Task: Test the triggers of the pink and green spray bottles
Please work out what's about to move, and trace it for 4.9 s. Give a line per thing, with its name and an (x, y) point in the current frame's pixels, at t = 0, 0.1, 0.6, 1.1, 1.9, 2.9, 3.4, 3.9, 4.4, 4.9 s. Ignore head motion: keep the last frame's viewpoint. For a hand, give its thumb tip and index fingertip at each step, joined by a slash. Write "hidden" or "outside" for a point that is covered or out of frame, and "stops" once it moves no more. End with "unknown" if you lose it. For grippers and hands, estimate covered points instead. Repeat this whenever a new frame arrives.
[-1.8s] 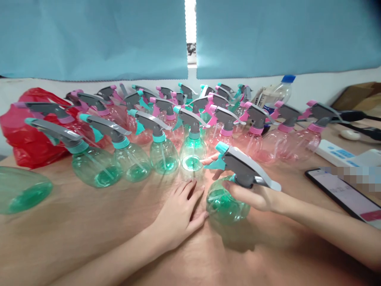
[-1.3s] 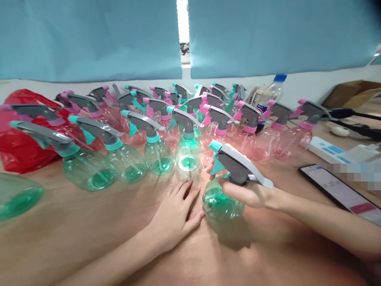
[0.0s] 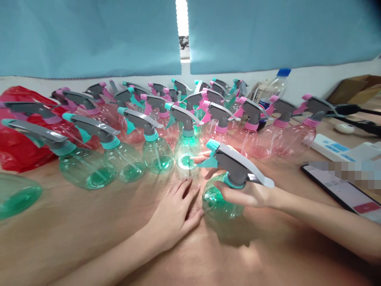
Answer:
right hand: (218, 185)/(194, 163) (218, 185)/(194, 163) (215, 185)/(193, 160) (221, 185)/(199, 171) (221, 182)/(210, 179) (213, 181)/(190, 156) (212, 182)/(190, 157) (216, 184)/(197, 163) (222, 183)/(229, 187) (219, 182)/(201, 169)

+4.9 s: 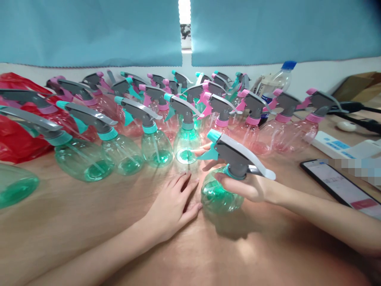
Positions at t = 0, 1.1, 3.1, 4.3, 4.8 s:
green spray bottle: (226, 184) (226, 184) (227, 184) (47, 243) (22, 203)
right hand: (218, 175)/(199, 161) (218, 174)/(192, 147) (214, 178)/(195, 162) outside (53, 194)/(65, 169)

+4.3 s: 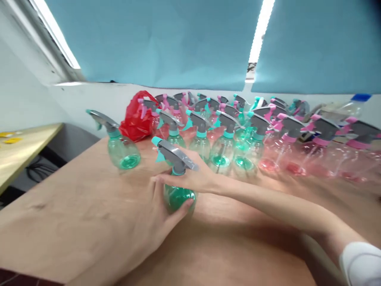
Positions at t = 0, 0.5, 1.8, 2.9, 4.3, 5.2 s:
green spray bottle: (179, 184) (145, 162) (150, 148) (146, 144) stops
green spray bottle: (174, 139) (174, 139) (174, 146) (235, 180) (312, 183) (315, 181)
right hand: (156, 180)/(158, 154) (176, 158)/(179, 145) (165, 150)/(180, 133) (236, 191)/(236, 169) (312, 174)/(326, 175) (313, 171)/(286, 150)

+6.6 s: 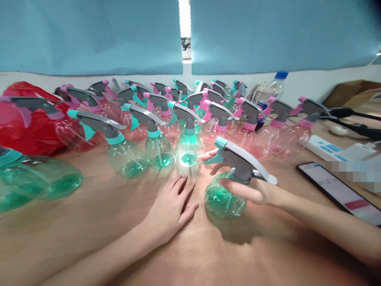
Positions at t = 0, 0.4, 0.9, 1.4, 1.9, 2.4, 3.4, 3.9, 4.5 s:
right hand: (226, 182)/(201, 167) (225, 181)/(201, 165) (227, 182)/(224, 185) (228, 182)/(220, 182) (224, 181)/(204, 162) (222, 179)/(202, 165) (226, 182)/(203, 161) (226, 182)/(218, 174) (225, 186)/(209, 172)

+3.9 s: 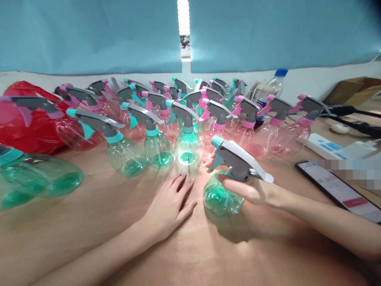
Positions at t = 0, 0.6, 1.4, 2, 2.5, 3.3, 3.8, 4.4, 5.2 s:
right hand: (222, 180)/(214, 172) (222, 183)/(205, 170) (221, 181)/(199, 166) (222, 182)/(211, 181) (222, 180)/(218, 177) (226, 182)/(214, 175) (226, 183)/(211, 177) (221, 181)/(206, 154) (213, 180)/(197, 156)

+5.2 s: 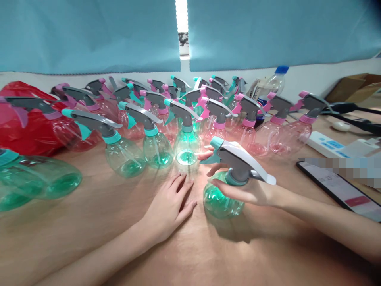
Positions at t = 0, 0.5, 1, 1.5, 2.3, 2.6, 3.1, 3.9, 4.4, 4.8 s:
green spray bottle: (227, 189) (227, 188) (228, 189) (228, 192) (161, 227) (80, 251) (53, 199) (67, 176) (66, 176) (43, 183)
green spray bottle: (121, 151) (121, 151) (121, 151) (121, 151) (121, 151) (121, 151) (121, 151) (95, 167) (98, 168) (88, 187)
left hand: (195, 200)/(194, 182) (195, 201)/(194, 182) (195, 200)/(195, 182) (195, 201)/(197, 187) (167, 236)/(156, 199) (119, 244)/(91, 210) (68, 208)/(54, 184) (80, 185)/(65, 166) (78, 185)/(60, 161) (85, 220)/(73, 191)
right hand: (213, 181)/(196, 156) (219, 180)/(197, 161) (224, 181)/(214, 181) (225, 179)/(211, 171) (138, 208)/(141, 185) (16, 258)/(36, 221) (104, 181)/(116, 161) (105, 168)/(121, 147) (106, 169)/(125, 149) (104, 184)/(120, 162)

